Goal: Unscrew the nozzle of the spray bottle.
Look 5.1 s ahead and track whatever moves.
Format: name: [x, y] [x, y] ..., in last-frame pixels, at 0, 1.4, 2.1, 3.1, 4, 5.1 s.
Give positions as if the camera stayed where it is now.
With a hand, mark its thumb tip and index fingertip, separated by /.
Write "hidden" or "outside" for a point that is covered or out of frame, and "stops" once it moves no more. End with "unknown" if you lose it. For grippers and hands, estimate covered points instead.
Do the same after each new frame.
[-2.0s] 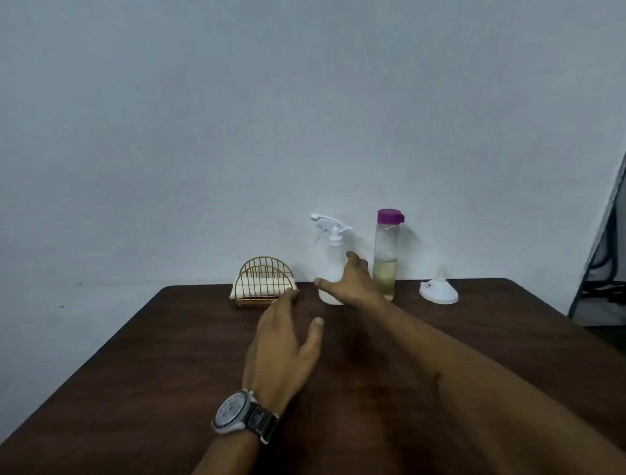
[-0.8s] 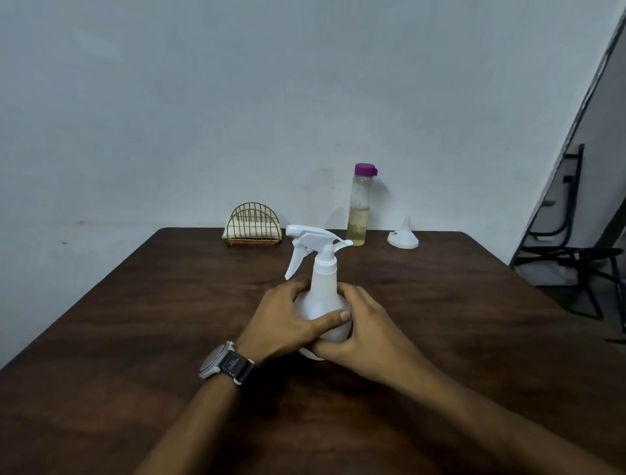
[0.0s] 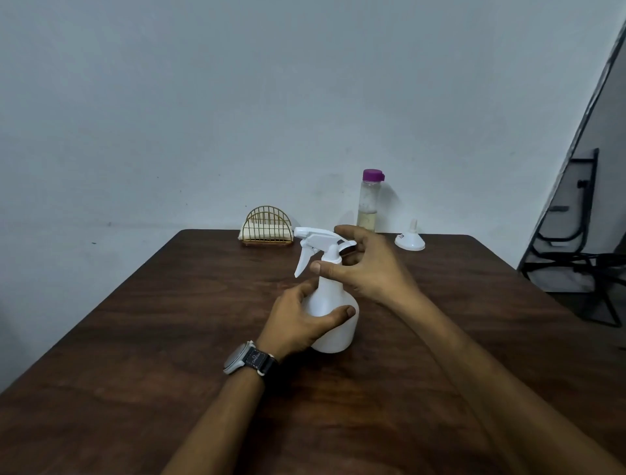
white trigger nozzle with tube: [322, 243] [323, 245] [325, 243] [325, 246] [338, 247] [339, 252]
right hand: [311, 267]/[332, 228] [330, 262]/[358, 224] [323, 262]/[352, 229] [323, 263]/[346, 246] [326, 259]/[324, 251] [321, 271]/[339, 249]

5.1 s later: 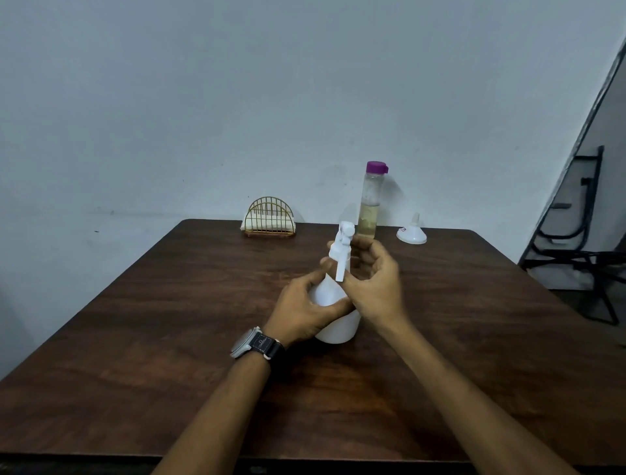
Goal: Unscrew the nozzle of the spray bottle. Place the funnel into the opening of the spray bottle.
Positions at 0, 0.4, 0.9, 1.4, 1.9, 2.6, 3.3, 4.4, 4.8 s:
white spray bottle body: [334, 304] [335, 302] [335, 300] [337, 299] [339, 298] [338, 297] [339, 295] [306, 264] [310, 286]
white trigger nozzle with tube: [342, 242] [338, 242] [345, 237] [347, 224] [362, 193] [428, 174] [473, 207] [494, 207] [507, 203]
left hand: [358, 296]/[348, 280] [358, 296]/[347, 278] [358, 296]/[348, 280] [357, 297]/[345, 276] [357, 298]/[345, 280] [358, 295]/[345, 277] [350, 278]/[343, 271] [316, 264]/[302, 234] [329, 264]/[307, 243]
right hand: [324, 260]/[342, 240] [339, 256]/[343, 233] [336, 256]/[340, 231] [343, 243]/[345, 222] [357, 215]/[360, 207] [410, 197]/[407, 203] [439, 218]/[436, 223] [466, 221]/[460, 222] [464, 215]/[466, 215]

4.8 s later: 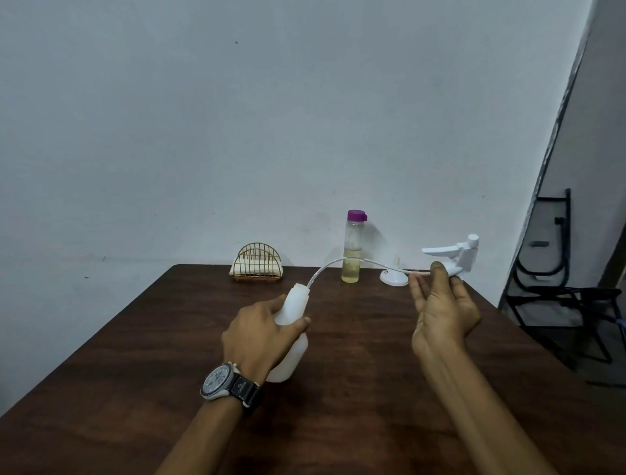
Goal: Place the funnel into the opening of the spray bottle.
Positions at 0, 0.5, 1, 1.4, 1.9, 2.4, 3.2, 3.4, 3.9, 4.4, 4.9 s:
white spray bottle body: [291, 333] [297, 342] [290, 340] [290, 341] [295, 342] [298, 342] [305, 333] [307, 332] [308, 335] [309, 334] [310, 329]
white trigger nozzle with tube: [462, 255] [481, 253] [415, 249] [349, 288] [354, 320] [351, 336] stops
white plastic funnel: [394, 275] [394, 275] [394, 275] [394, 275] [394, 275] [394, 275] [394, 275] [394, 275] [383, 270] [392, 265] [371, 245]
left hand: [308, 311]/[288, 290] [314, 313]/[295, 296] [305, 315]/[286, 298] [306, 316]/[287, 301] [310, 321]/[291, 302] [316, 328]/[302, 305] [323, 320]/[308, 299] [325, 320]/[312, 302] [324, 327]/[315, 310] [324, 324]/[313, 303] [322, 319]/[312, 307]
right hand: [429, 264]/[430, 264] [444, 259]/[443, 262] [403, 265]/[407, 257] [363, 295]/[354, 279] [368, 320]/[366, 323] [363, 336]/[360, 340] [381, 282]/[384, 282] [389, 274]/[398, 274] [372, 274]/[404, 262] [376, 270]/[406, 262] [359, 251]/[390, 230]

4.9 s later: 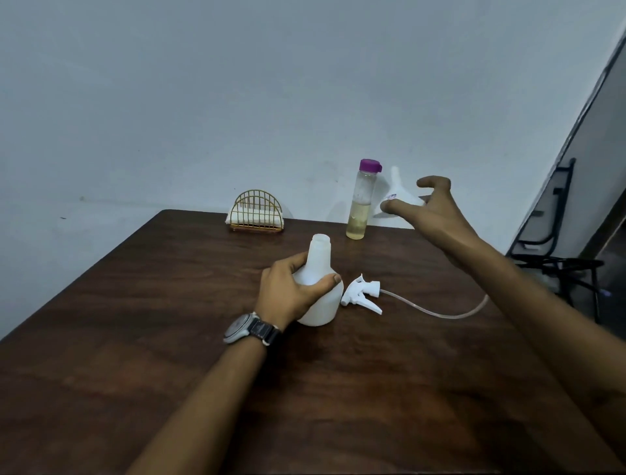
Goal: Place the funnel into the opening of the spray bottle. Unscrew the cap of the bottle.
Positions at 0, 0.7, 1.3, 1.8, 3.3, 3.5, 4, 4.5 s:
white spray bottle body: [318, 284] [318, 290] [317, 290] [316, 290] [322, 301] stops
white plastic funnel: [399, 194] [355, 243] [318, 219] [320, 219] [321, 223] stops
clear bottle of yellow liquid: [361, 205] [361, 205] [361, 205] [361, 205] [360, 201] [360, 200] [374, 173] [437, 192]
purple bottle cap: [370, 166] [370, 166] [370, 166] [370, 166] [368, 165] [367, 166] [393, 125] [452, 65]
left hand: [337, 274]/[324, 261] [336, 276]/[321, 263] [335, 277]/[318, 263] [334, 278]/[317, 261] [274, 238]/[275, 220] [279, 245]/[277, 226] [250, 200]/[255, 191] [364, 152]/[351, 118]
right hand: [384, 201]/[418, 180] [338, 235]/[336, 204] [290, 219]/[334, 232] [304, 219]/[321, 191] [358, 182]/[370, 160] [355, 189]/[370, 163] [369, 153]/[392, 115] [410, 131]/[434, 52]

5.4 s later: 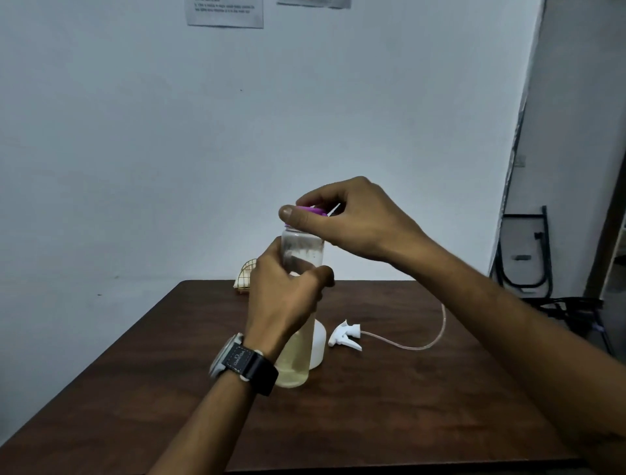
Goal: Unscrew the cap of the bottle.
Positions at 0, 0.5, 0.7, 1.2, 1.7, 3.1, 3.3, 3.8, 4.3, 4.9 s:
clear bottle of yellow liquid: [298, 304] [290, 319] [287, 317] [286, 322] [285, 323] [288, 326] [288, 326] [298, 327] [296, 329] [268, 322]
purple bottle cap: [308, 213] [298, 233] [298, 232] [298, 239] [300, 243] [301, 242] [306, 245] [316, 248] [312, 243] [364, 293]
left hand: [327, 277]/[315, 255] [326, 272]/[312, 271] [325, 268]/[311, 266] [323, 277]/[308, 274] [326, 280]/[309, 277] [328, 283]/[311, 281] [327, 284]/[312, 283] [336, 287]/[318, 288] [334, 288]/[316, 290] [308, 285]/[290, 284]
right hand: [283, 209]/[295, 220] [305, 236]/[283, 211] [285, 199]/[291, 214] [282, 205]/[278, 212] [283, 236]/[283, 224] [309, 244]/[273, 224] [285, 228]/[289, 220] [304, 233]/[296, 219] [293, 246]/[291, 235] [352, 292]/[362, 281]

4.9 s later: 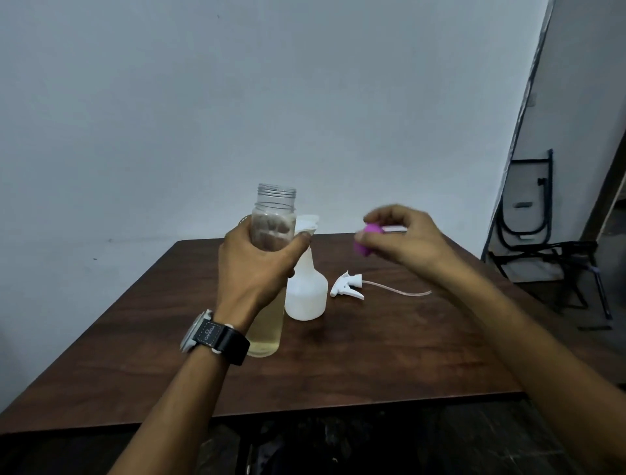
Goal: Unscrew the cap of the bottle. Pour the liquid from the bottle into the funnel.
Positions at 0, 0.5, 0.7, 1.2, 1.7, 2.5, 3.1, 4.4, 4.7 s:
clear bottle of yellow liquid: [267, 271] [237, 267] [237, 266] [232, 259] [232, 255] [226, 240] [225, 236] stops
purple bottle cap: [369, 238] [360, 318] stops
left hand: [309, 231]/[288, 232] [278, 232]/[259, 232] [277, 234]/[259, 236] [277, 232]/[256, 235] [262, 247]/[246, 241] [262, 240]/[254, 225] [259, 236]/[256, 221] [266, 235]/[260, 218] [262, 234]/[260, 218]
right hand: [356, 238]/[366, 227] [344, 329]/[355, 312] [316, 272]/[336, 237] [278, 234]/[309, 203] [281, 238]/[310, 207] [283, 241]/[310, 210] [280, 238]/[315, 210] [287, 239]/[318, 211] [287, 239]/[317, 211]

